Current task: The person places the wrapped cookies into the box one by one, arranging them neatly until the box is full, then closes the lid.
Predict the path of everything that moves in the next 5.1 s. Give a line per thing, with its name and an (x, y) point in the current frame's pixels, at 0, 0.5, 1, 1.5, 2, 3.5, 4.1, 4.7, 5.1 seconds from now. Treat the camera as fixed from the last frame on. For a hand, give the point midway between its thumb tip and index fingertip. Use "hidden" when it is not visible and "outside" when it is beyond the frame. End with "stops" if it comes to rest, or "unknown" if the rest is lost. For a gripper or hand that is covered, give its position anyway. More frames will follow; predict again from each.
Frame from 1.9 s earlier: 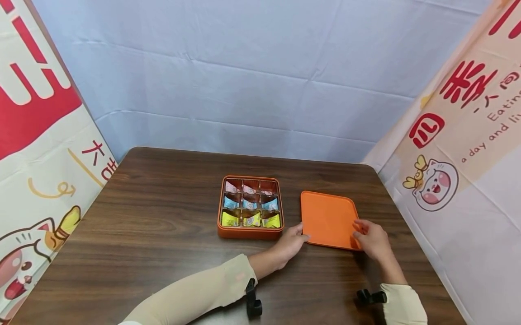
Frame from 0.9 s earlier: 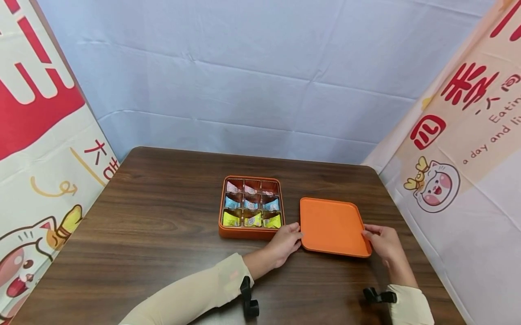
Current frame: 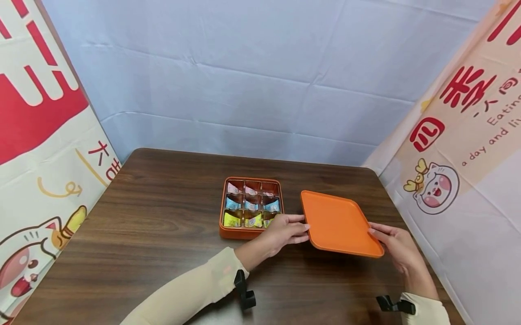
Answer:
orange square lid: (340, 224) (326, 213) (307, 199) (288, 191) (273, 184) (261, 188) (256, 195) (255, 197) (254, 203)
left hand: (313, 221) (297, 210) (276, 197) (259, 191) (243, 189) (231, 180) (230, 183) (232, 186) (232, 192)
right hand: (373, 225) (360, 214) (345, 202) (329, 193) (311, 192) (298, 187) (292, 189) (287, 191) (284, 197)

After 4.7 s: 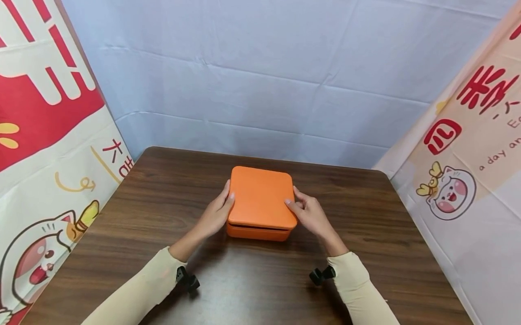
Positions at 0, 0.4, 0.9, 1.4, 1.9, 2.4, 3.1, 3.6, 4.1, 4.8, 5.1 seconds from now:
left hand: (239, 186) (239, 192) (238, 193) (236, 193) (234, 209) (235, 214) (236, 213) (234, 196) (242, 179) (239, 178) (241, 184)
right hand: (295, 192) (291, 197) (291, 197) (296, 193) (293, 179) (289, 180) (289, 180) (294, 202) (294, 216) (295, 206) (288, 198)

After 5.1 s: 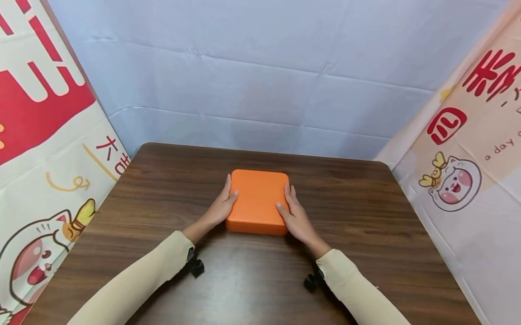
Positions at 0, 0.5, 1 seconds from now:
orange square lid: (258, 197) (259, 200) (263, 213)
orange cookie box: (258, 204) (259, 208) (263, 220)
left hand: (239, 180) (241, 185) (244, 196)

